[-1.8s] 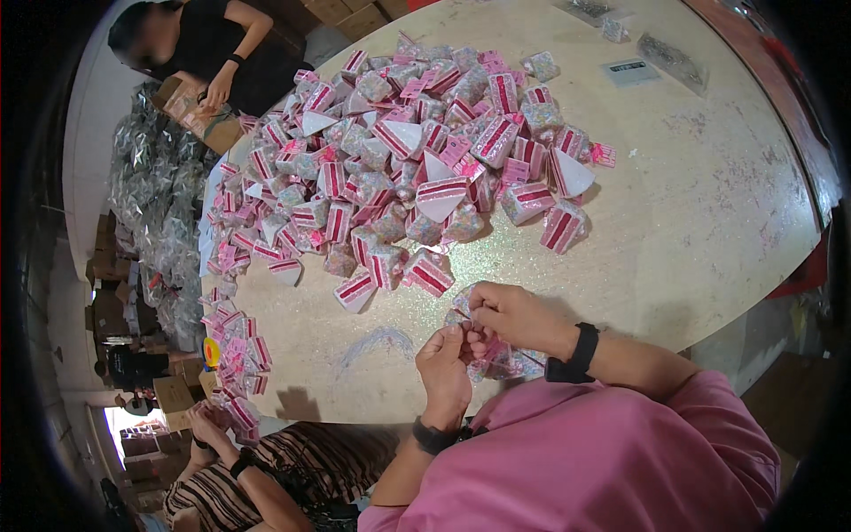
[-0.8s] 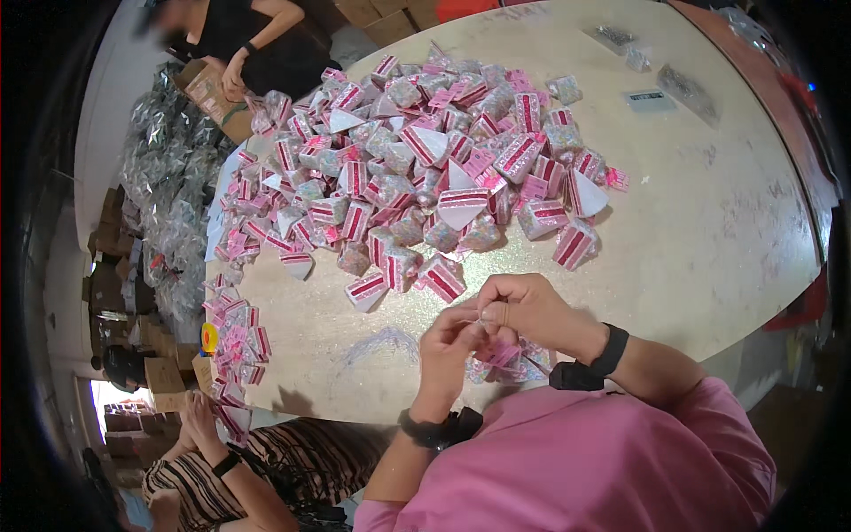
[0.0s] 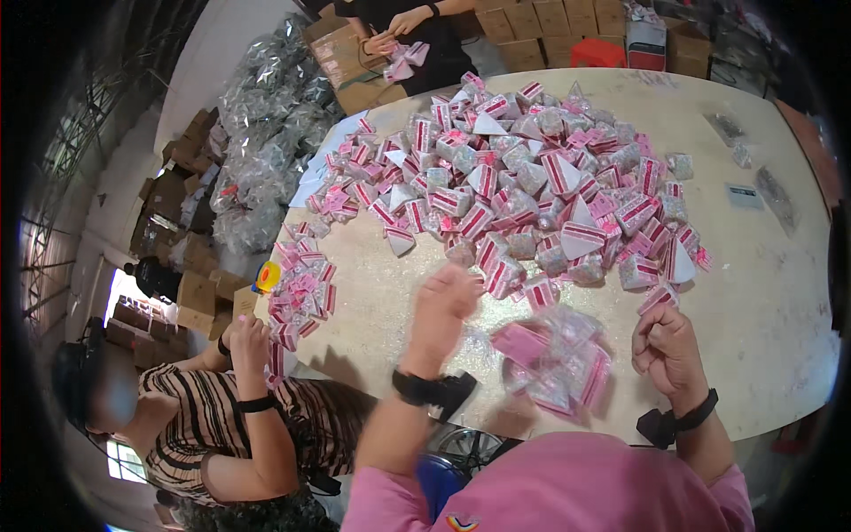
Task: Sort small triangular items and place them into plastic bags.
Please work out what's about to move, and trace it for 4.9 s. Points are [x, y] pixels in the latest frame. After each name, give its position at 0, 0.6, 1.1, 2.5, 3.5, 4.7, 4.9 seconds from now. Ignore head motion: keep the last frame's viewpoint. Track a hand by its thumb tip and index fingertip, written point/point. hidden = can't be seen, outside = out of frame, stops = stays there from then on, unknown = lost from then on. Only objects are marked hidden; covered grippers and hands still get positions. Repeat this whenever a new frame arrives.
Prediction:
bunch of glittery cake-slice ornaments: [556, 356] [315, 250] stops
pink-striped cake-slice ornament with tag: hidden hidden hidden [606, 336] [524, 405] [523, 380] [528, 364]
pink-striped cake-slice ornament with tag: [540, 293] [540, 293] [540, 293] [540, 293] [534, 288] [596, 380] [591, 378]
left hand: [468, 284]/[463, 290] [341, 259]/[343, 263] [476, 368]/[477, 368] [573, 346]/[605, 366] [524, 395]/[512, 383] [510, 363]/[509, 358] [484, 336]/[517, 336]
right hand: [654, 324]/[645, 327] [638, 369]/[636, 373] [805, 393]/[804, 396] [619, 338]/[610, 328] [537, 310]/[553, 282] [588, 345]/[590, 335] [591, 355]/[593, 350]

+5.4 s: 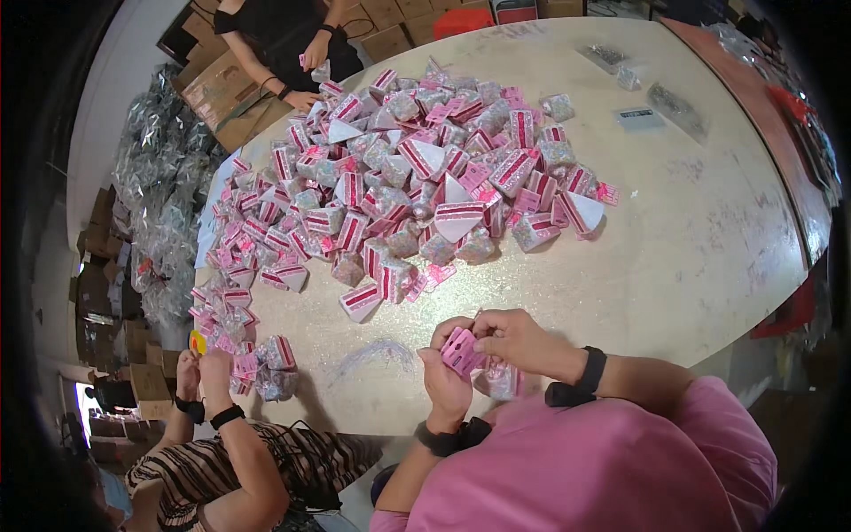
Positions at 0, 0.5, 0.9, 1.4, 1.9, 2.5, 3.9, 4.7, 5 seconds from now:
pink-striped cake-slice ornament with tag: [462, 352] [486, 339] [486, 360] [491, 368] [476, 368] [476, 365] hidden hidden hidden
pink-striped cake-slice ornament with tag: [501, 380] [492, 377] [491, 391] [486, 397] [476, 397] [475, 397] hidden hidden hidden
pink-striped cake-slice ornament with tag: [535, 230] [535, 230] [523, 247] [527, 305] [526, 302] [558, 312] [499, 379] hidden hidden
pink-striped cake-slice ornament with tag: [476, 246] [476, 246] [476, 246] [476, 246] [476, 246] [476, 246] [476, 246] [513, 230] [510, 232]
cluster of cake-slice ornaments with pink tags: hidden hidden hidden hidden hidden hidden [475, 365] [467, 389] [458, 391]
loose pink tag: hidden hidden [521, 215] [516, 271] [517, 270] [523, 269] [523, 269] hidden hidden
left hand: [417, 347]/[466, 324] [445, 343]/[458, 336] [432, 355]/[460, 347] [434, 363]/[465, 364] [428, 364]/[457, 366] [429, 361]/[457, 361] [422, 353]/[462, 327] [430, 355]/[439, 342] [439, 365]/[447, 356]
right hand: [476, 348]/[476, 344] [494, 312]/[497, 301] [525, 263]/[528, 232] [535, 283]/[531, 264] [532, 271]/[534, 264] [576, 306]/[568, 290] [464, 342]/[466, 342] [519, 272]/[525, 257] [539, 258]/[547, 258]

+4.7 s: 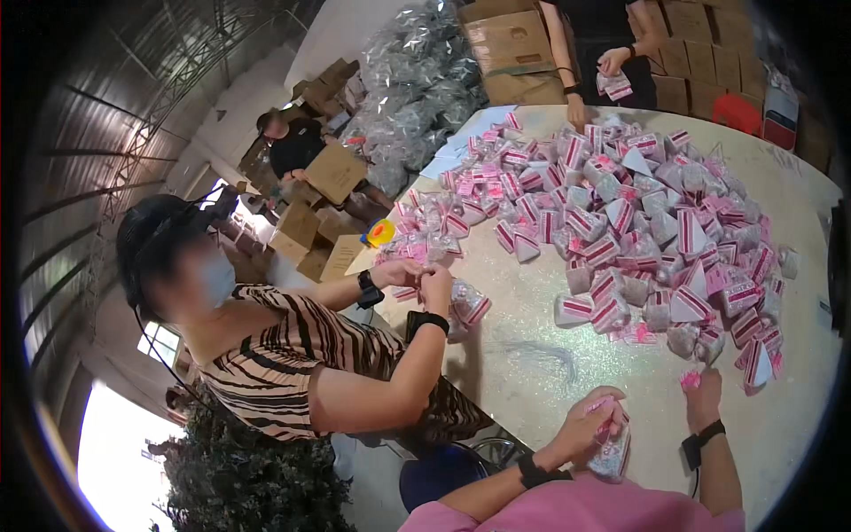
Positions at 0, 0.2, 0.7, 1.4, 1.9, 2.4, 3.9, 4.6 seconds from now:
pink-striped cake-slice ornament with tag: [709, 343] [708, 344] [689, 408] [643, 401] [618, 418] hidden hidden hidden
pink-striped cake-slice ornament with tag: [610, 314] [610, 314] [610, 314] [610, 314] [610, 314] [610, 314] [693, 415] hidden
cluster of cake-slice ornaments with pink tags: [609, 443] [602, 439] [601, 436] [612, 445] [605, 451] [578, 453] [596, 429] [593, 445]
left hand: [609, 398]/[621, 393] [608, 410]/[616, 408] [586, 391]/[615, 399] [591, 400]/[623, 402] [609, 432]/[610, 420] [578, 439]/[582, 428] [564, 389]/[596, 395] [599, 415]/[609, 403]
right hand: [688, 380]/[700, 372] [709, 381]/[714, 385] [729, 395]/[732, 394] [614, 437]/[611, 421] [635, 391]/[635, 379] [641, 354]/[649, 339] [691, 413]/[690, 402] [605, 414]/[601, 394]

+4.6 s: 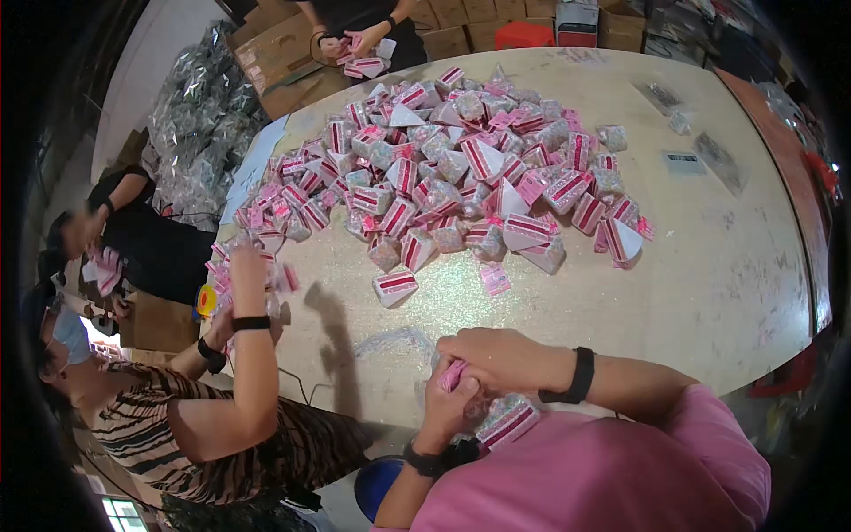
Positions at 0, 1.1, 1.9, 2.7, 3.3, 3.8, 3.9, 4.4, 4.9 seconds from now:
pink-striped cake-slice ornament with tag: [485, 241] [520, 291] [523, 388] hidden hidden hidden hidden hidden hidden
cluster of cake-slice ornaments with pink tags: [479, 399] [475, 380] [496, 379] [492, 381] [501, 379] [498, 382] [493, 381] [447, 413] [396, 468]
left hand: [464, 370]/[472, 353] [435, 349]/[451, 341] [475, 337]/[484, 318] [498, 347]/[498, 325] [502, 347]/[503, 326] [509, 360]/[510, 343] [505, 361]/[506, 345] [436, 411]/[442, 403] [369, 476]/[374, 467]
right hand: [472, 366]/[455, 349] [553, 259]/[546, 258] [490, 345]/[471, 329] [487, 372]/[457, 337] [496, 344]/[476, 322] [486, 355]/[481, 348] [486, 356]/[482, 349] [452, 367]/[448, 368] [411, 365]/[413, 365]

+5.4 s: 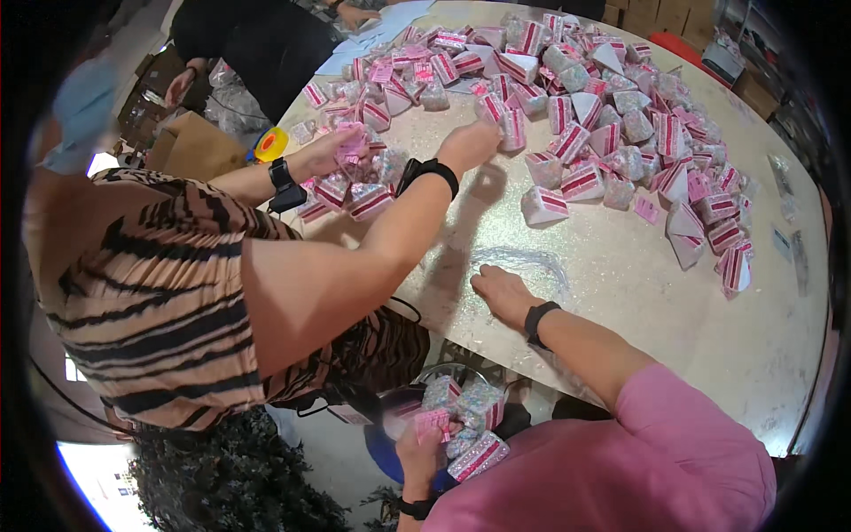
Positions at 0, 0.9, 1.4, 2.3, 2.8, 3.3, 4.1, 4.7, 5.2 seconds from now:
cluster of cake-slice ornaments with pink tags: [452, 423] [535, 402] [683, 370] [689, 355] stops
thin silver tie string: hidden [675, 279] [778, 305] [757, 306] [752, 318] [744, 321] [743, 325] [727, 322] [726, 315]
left hand: [436, 429]/[439, 419] [513, 400]/[520, 389] [683, 344]/[685, 341] [693, 333]/[694, 334] [700, 334]/[701, 336] [703, 338]/[693, 315] [699, 338]/[687, 314] [700, 336]/[688, 312] [701, 337]/[701, 326]
right hand: [489, 292]/[482, 287] [679, 280]/[673, 272] [774, 320]/[772, 296] [752, 309]/[750, 308] [744, 319]/[744, 319] [742, 324]/[742, 324] [741, 330]/[742, 330] [728, 325]/[727, 325] [706, 336]/[708, 331]

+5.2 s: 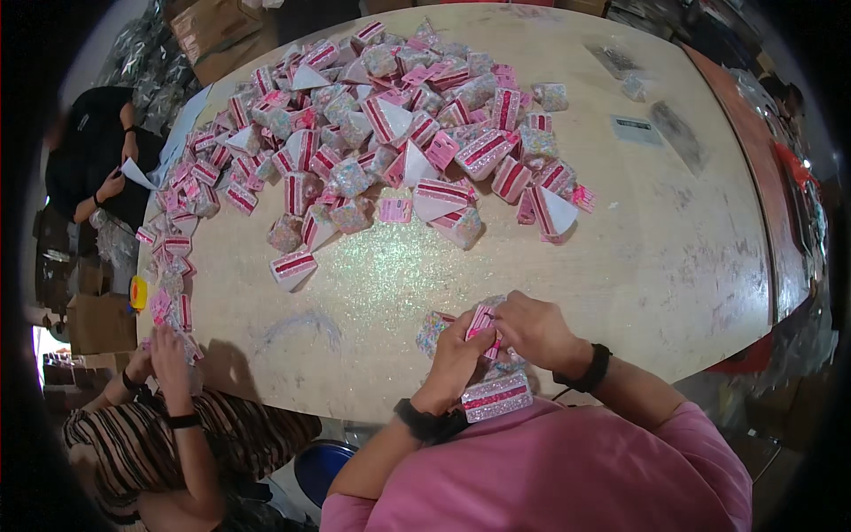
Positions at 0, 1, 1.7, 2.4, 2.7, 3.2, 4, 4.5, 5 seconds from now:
cluster of cake-slice ornaments with pink tags: [484, 356] [427, 369] [432, 371] [434, 373] [433, 374] [438, 376] stops
thin silver tie string: [489, 310] [429, 316] [439, 336] [455, 342] [461, 340] hidden hidden hidden hidden
left hand: [492, 329]/[496, 312] [394, 371]/[401, 361] [401, 365]/[407, 356] [403, 366]/[403, 340] [399, 365]/[401, 341] [395, 364]/[406, 342] [408, 357]/[408, 331] [411, 347]/[412, 330] [415, 338]/[420, 325]
right hand: [498, 327]/[501, 318] [462, 302]/[441, 286] [464, 330]/[459, 322] [493, 343]/[480, 332] [498, 345]/[488, 329] [495, 356]/[486, 347] [492, 352]/[486, 346] [474, 351]/[458, 344] [457, 362]/[459, 355]

